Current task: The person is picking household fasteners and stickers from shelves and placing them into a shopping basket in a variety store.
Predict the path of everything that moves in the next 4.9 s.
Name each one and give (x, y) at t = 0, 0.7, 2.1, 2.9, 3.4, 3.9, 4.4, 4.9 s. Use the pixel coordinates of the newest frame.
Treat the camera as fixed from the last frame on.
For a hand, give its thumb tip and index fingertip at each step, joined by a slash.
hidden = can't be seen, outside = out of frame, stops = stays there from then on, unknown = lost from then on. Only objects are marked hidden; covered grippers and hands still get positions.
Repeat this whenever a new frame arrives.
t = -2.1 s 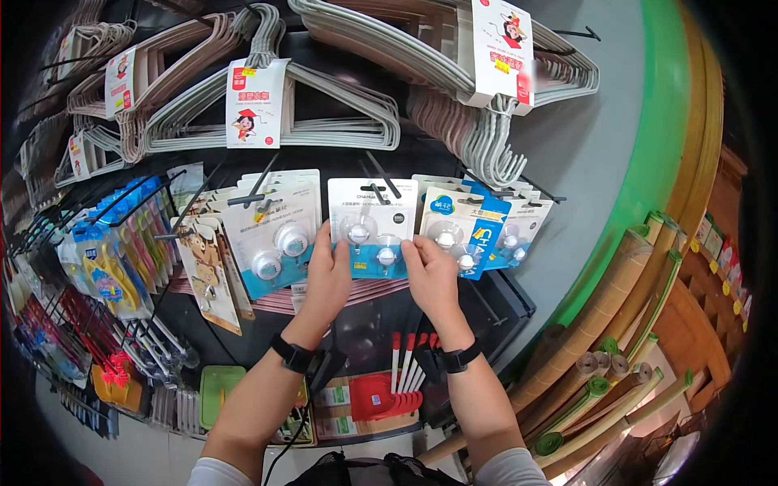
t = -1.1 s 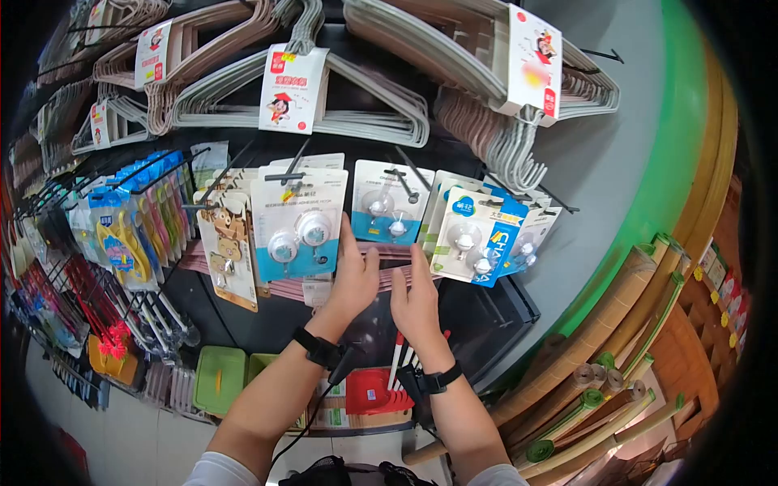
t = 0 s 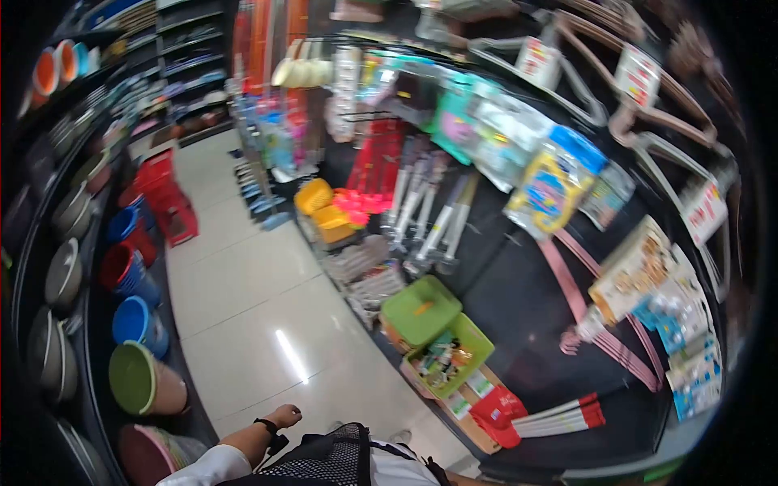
white and blue pack of small suction hooks: hidden hidden hidden (156, 178) (156, 178) (155, 177) (153, 173) (142, 141)
left hand: (301, 416)/(299, 415) (254, 380)/(256, 383) (167, 228)/(169, 232) (141, 187)/(143, 190) (138, 176)/(139, 180) (141, 167)/(142, 171) (145, 163)/(145, 167) (138, 143)/(140, 147)
right hand: (442, 469)/(441, 470) (378, 357)/(378, 363) (232, 204)/(238, 210) (165, 137)/(167, 140) (146, 140)/(148, 143) (158, 171)/(160, 174) (155, 169)/(157, 171) (146, 134)/(146, 137)

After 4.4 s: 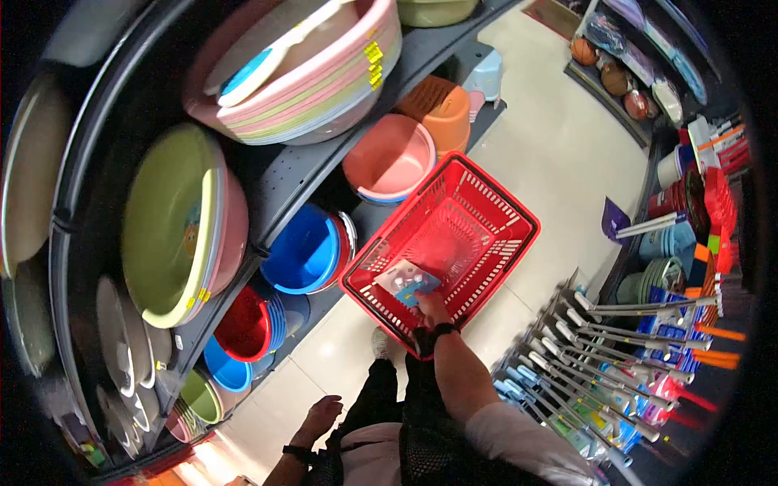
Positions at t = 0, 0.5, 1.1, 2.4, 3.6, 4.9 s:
white and blue pack of small suction hooks: (407, 282) (408, 332) (305, 469) outside outside hidden
left hand: (339, 408)/(340, 401) (354, 396)/(359, 387) outside/(304, 479) outside outside unknown
right hand: (412, 296)/(413, 296) (425, 351)/(423, 344) (340, 481)/(334, 469) outside outside unknown

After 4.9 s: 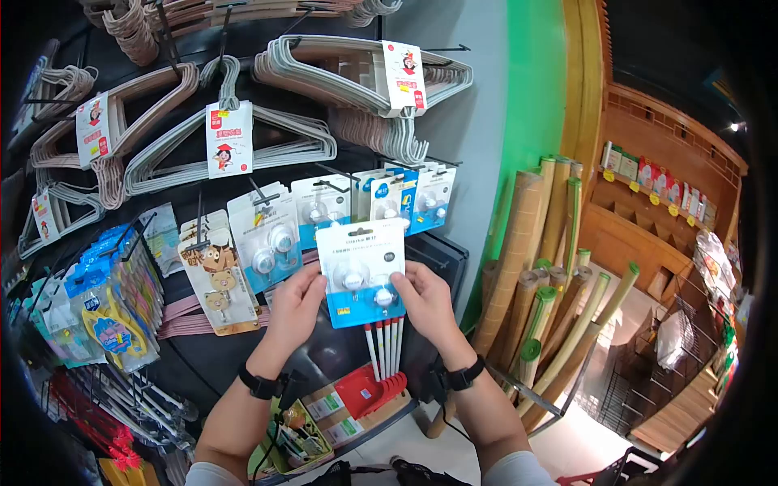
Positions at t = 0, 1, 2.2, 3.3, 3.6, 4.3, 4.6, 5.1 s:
white and blue pack of small suction hooks: (362, 272) (349, 212) (333, 214) (333, 214) (333, 214) hidden hidden hidden
white and blue pack of large round suction hooks: (266, 238) (266, 238) (266, 238) (295, 264) (298, 339) outside outside hidden
left hand: (324, 281)/(327, 268) (321, 228)/(308, 201) (308, 308)/(279, 278) (266, 330)/(253, 300) (278, 389)/(272, 364) outside outside unknown
right hand: (397, 276)/(395, 266) (372, 215)/(374, 219) (308, 255)/(312, 229) (305, 271)/(306, 258) (315, 349)/(316, 339) outside outside unknown

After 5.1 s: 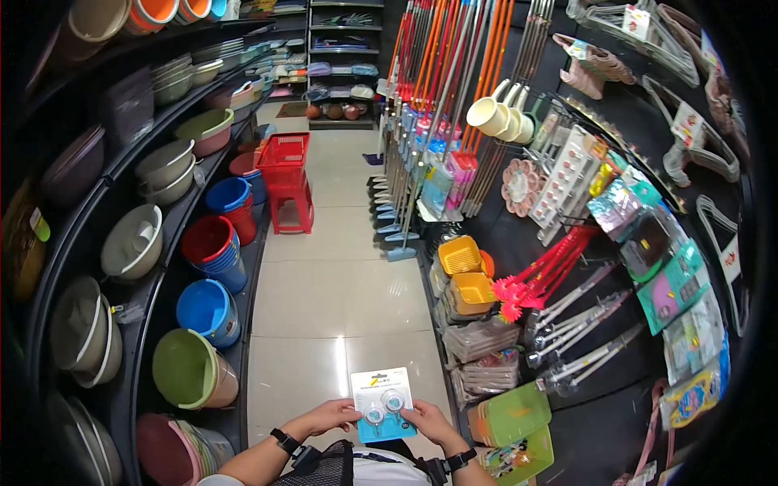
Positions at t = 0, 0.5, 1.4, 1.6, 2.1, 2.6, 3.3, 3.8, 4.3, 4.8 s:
white and blue pack of large round suction hooks: (383, 405) (358, 250) (309, 132) (304, 120) (282, 103) (277, 127) (279, 134) (279, 134) hidden hidden
left hand: (360, 415)/(365, 415) (339, 273)/(342, 275) (300, 146)/(304, 148) (296, 134)/(300, 136) (278, 116)/(279, 118) (276, 137)/(277, 139) (281, 145)/(282, 146) (282, 127)/(283, 127) (320, 131)/(319, 134) (351, 190)/(352, 192)
right hand: (402, 411)/(400, 409) (372, 258)/(368, 261) (322, 140)/(322, 144) (315, 128)/(315, 132) (316, 116)/(315, 119) (324, 126)/(324, 131) (316, 130)/(316, 136) (318, 139)/(318, 144) (329, 184)/(326, 188) (332, 238)/(329, 240)

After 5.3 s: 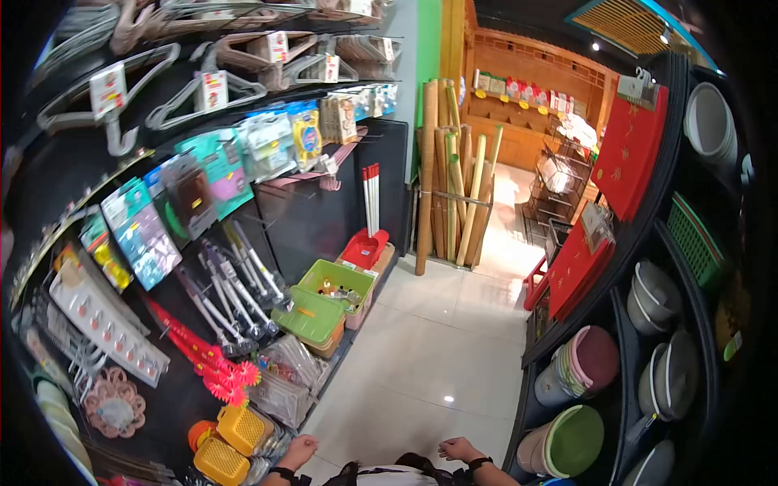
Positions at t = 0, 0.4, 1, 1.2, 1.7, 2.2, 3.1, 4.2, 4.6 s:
white and blue pack of large round suction hooks: hidden (346, 96) (346, 96) (346, 96) (346, 96) (347, 89) (371, 86) (416, 230) (442, 328)
left hand: (320, 443)/(320, 440) (371, 367)/(371, 364) (396, 264)/(396, 265) (400, 211)/(398, 210) (383, 117)/(372, 109) (362, 98)/(349, 88) (384, 92)/(368, 87) (424, 237)/(419, 239) (452, 330)/(449, 333)
right hand: (443, 443)/(441, 447) (453, 358)/(451, 364) (437, 250)/(435, 256) (427, 210)/(424, 214) (402, 123)/(397, 123) (363, 93)/(359, 90) (383, 85)/(377, 83) (417, 216)/(410, 221) (408, 273)/(404, 273)

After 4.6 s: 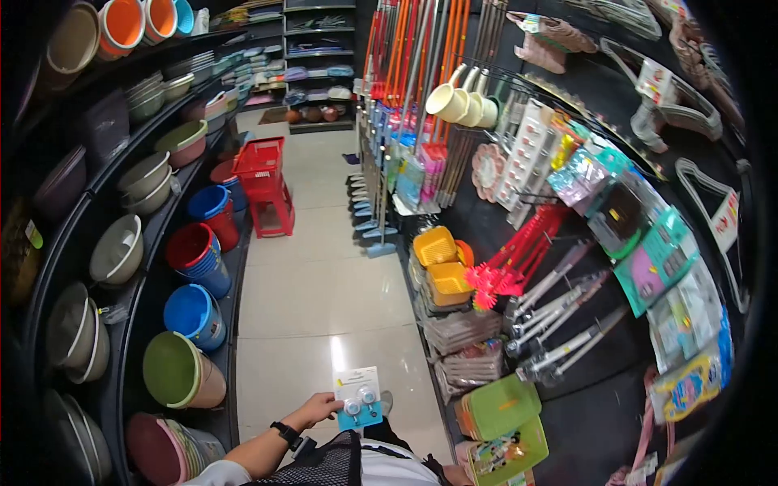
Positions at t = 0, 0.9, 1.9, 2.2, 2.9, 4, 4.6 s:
white and blue pack of large round suction hooks: (357, 399) (306, 252) (260, 124) (254, 113) (255, 135) (262, 113) hidden
left hand: (344, 404)/(345, 404) (298, 264)/(301, 268) (255, 134)/(257, 136) (252, 122)/(253, 123) (255, 143)/(256, 144) (267, 121)/(268, 120) (300, 155)/(303, 158)
right hand: (433, 467)/(437, 466) (395, 284)/(395, 289) (338, 177)/(338, 181) (328, 140)/(327, 144) (309, 139)/(309, 145) (296, 150)/(296, 155) (288, 206)/(283, 210)

